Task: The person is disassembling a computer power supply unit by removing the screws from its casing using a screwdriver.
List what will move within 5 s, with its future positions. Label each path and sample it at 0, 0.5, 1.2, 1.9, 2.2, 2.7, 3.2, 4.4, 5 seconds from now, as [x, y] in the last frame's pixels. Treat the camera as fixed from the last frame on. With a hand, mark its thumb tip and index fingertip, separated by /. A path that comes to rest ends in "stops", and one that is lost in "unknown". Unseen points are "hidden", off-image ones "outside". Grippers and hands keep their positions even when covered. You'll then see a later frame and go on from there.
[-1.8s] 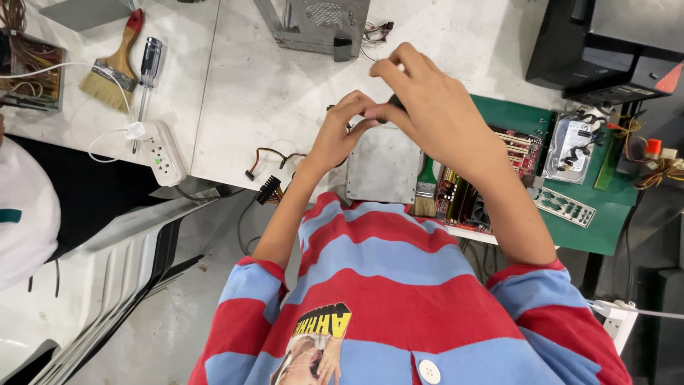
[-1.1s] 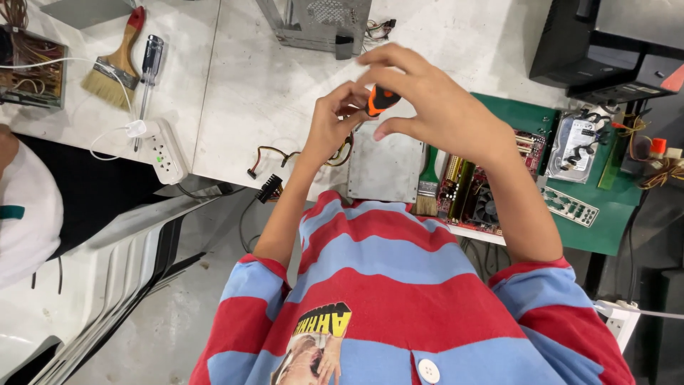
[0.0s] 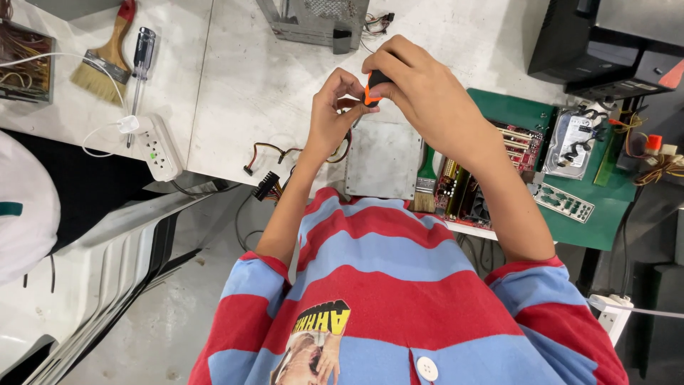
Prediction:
orange and black screwdriver: [372, 93] [371, 95] [374, 100] [371, 91] [370, 85] [373, 83] [386, 89] [495, 227] [477, 227]
left hand: [377, 107]/[357, 95] [378, 110]/[366, 89] [379, 112]/[377, 88] [391, 112]/[375, 85] [391, 106]/[362, 83] [398, 111]/[367, 84] [354, 132]/[356, 122] [492, 103]/[490, 97] [484, 95]/[482, 92]
right hand: [376, 85]/[370, 76] [372, 91]/[370, 90] [400, 101]/[361, 98] [399, 74]/[366, 72] [371, 89]/[371, 55] [376, 88]/[375, 53] [380, 99]/[384, 68] [493, 248]/[486, 237] [493, 253]/[487, 241]

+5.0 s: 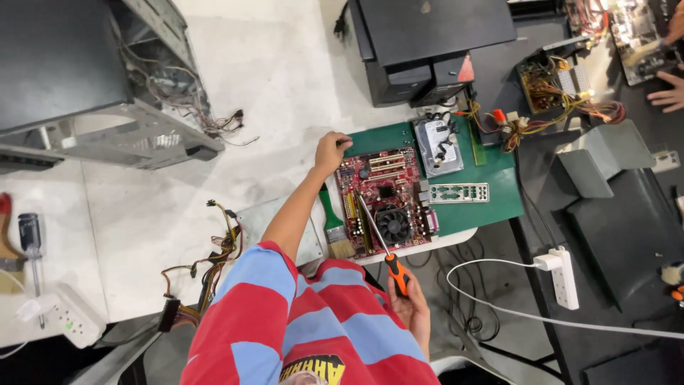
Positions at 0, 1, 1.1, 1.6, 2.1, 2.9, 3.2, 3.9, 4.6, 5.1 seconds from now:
orange and black screwdriver: [391, 262] [357, 266] [356, 266] [329, 276] [294, 264] [310, 262] [316, 264] [308, 276] [323, 259] [313, 272]
left hand: [353, 141]/[352, 140] [313, 259]/[313, 225] [314, 258]/[313, 225] [310, 257]/[311, 224] [311, 259]/[312, 223] [309, 261]/[320, 257] [315, 261]/[315, 258] [332, 297]/[311, 261] [342, 268]/[337, 245] [330, 279]/[330, 258]
right hand: [413, 281]/[406, 270] [376, 252]/[368, 249] [376, 252]/[367, 250] [333, 275]/[330, 264] [280, 265]/[290, 261] [320, 280]/[305, 246] [328, 273]/[311, 263] [331, 266]/[321, 276] [329, 267]/[347, 248] [317, 304]/[311, 297]

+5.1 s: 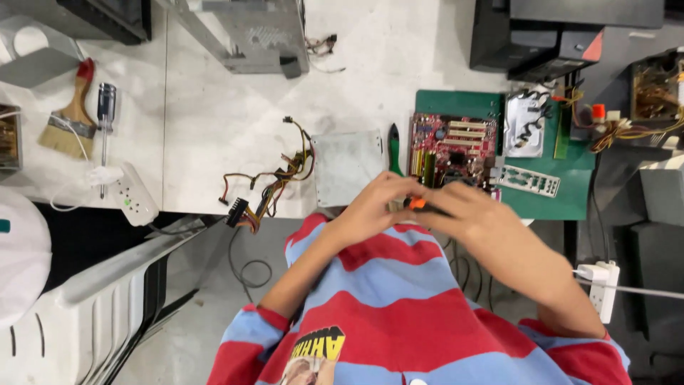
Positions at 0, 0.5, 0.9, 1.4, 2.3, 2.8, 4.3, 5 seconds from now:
orange and black screwdriver: [417, 202] [418, 199] [413, 189] [402, 202] [409, 192] [410, 187] [418, 189] [411, 199]
left hand: [419, 217]/[428, 196] [433, 221]/[442, 185] [429, 208]/[427, 179] [414, 215]/[416, 215] [432, 205]/[414, 183] [436, 214]/[421, 181] [418, 203]/[431, 183] [429, 226]/[431, 191]
right hand: [429, 229]/[421, 221] [454, 212]/[437, 203] [410, 214]/[423, 169] [438, 216]/[409, 228] [415, 199]/[426, 176] [428, 199]/[430, 170] [472, 208]/[442, 219] [430, 208]/[416, 200]

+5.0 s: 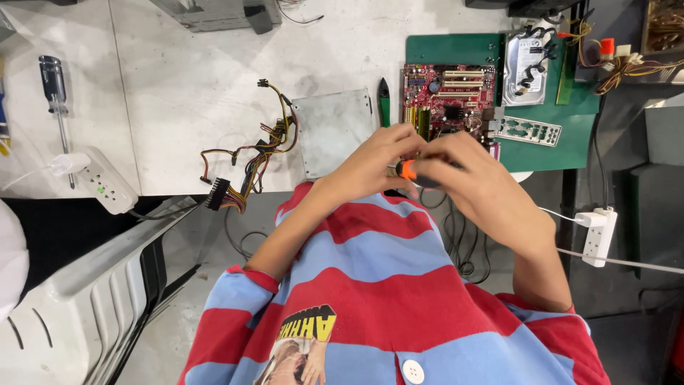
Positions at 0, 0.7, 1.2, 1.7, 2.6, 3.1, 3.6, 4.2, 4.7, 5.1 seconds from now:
orange and black screwdriver: [406, 169] [414, 167] [414, 149] [436, 151] [515, 205] [506, 215] [505, 218] [513, 209] [492, 170] [372, 150]
left hand: [426, 197]/[428, 158] [378, 176]/[388, 151] [409, 164]/[409, 150] [384, 170]/[379, 162] [422, 56]/[422, 61] [425, 56]/[427, 50] [421, 61]/[424, 55] [420, 52]/[424, 47] [330, 48]/[322, 24] [325, 189]/[301, 169]
right hand: [427, 179]/[412, 171] [443, 180]/[427, 162] [405, 174]/[431, 110] [454, 153]/[479, 109] [541, 221]/[579, 219] [525, 234]/[563, 235] [523, 236]/[558, 236] [524, 225]/[558, 224] [541, 175]/[588, 177] [388, 141]/[409, 129]

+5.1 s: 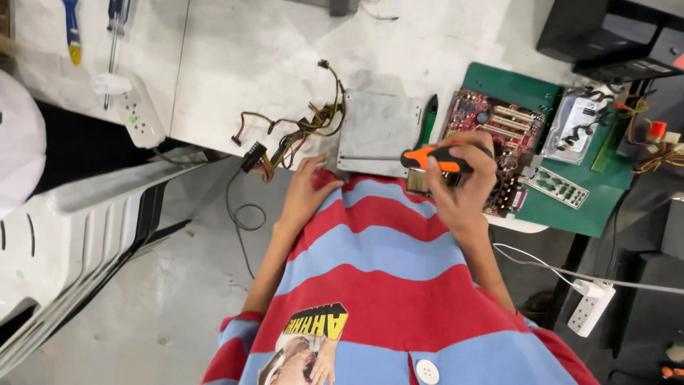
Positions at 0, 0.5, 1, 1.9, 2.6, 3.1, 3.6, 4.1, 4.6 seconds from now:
orange and black screwdriver: [413, 159] [390, 168] [389, 167] [403, 138] [324, 188] [343, 154] [360, 168] [347, 180] [348, 172]
left hand: [344, 184]/[326, 158] [343, 169]/[336, 149] [344, 168]/[336, 150] [343, 169]/[337, 150] [328, 165]/[332, 154] [355, 177]/[341, 148] [350, 173]/[350, 170] [348, 175]/[348, 172] [351, 170]/[343, 167]
right hand: [430, 156]/[455, 150] [402, 165]/[416, 162] [405, 160]/[422, 161] [425, 118]/[443, 111] [326, 182]/[302, 194] [330, 166]/[330, 125] [335, 220]/[323, 182] [353, 199]/[330, 217] [342, 199]/[333, 204]

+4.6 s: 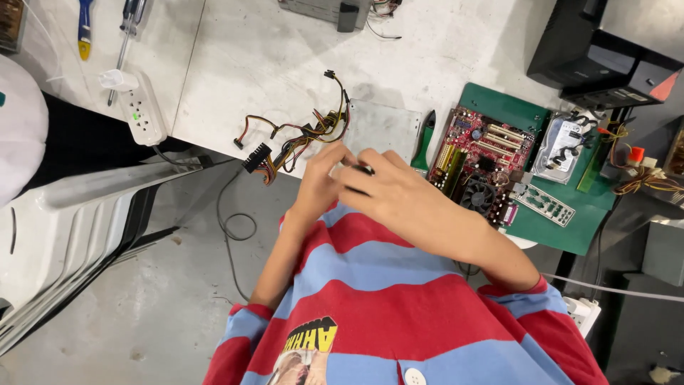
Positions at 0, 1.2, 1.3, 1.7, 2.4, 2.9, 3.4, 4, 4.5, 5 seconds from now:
orange and black screwdriver: [361, 169] [358, 156] [350, 149] [345, 144] [352, 136] [352, 135] [345, 180] [483, 160] [519, 251] [530, 252]
left hand: [361, 170]/[353, 166] [366, 168]/[348, 162] [361, 165]/[347, 160] [350, 169]/[347, 160] [361, 166]/[343, 156] [342, 169]/[339, 167] [336, 167]/[339, 165] [350, 140]/[350, 141] [478, 84]/[481, 89] [468, 99]/[480, 102]
right hand: [358, 192]/[348, 197] [349, 142]/[356, 120] [371, 157]/[329, 136] [328, 192]/[311, 150] [345, 136]/[341, 119] [374, 131]/[351, 119] [336, 223]/[327, 205] [534, 167]/[544, 163] [550, 296]/[541, 289] [555, 296]/[541, 292]

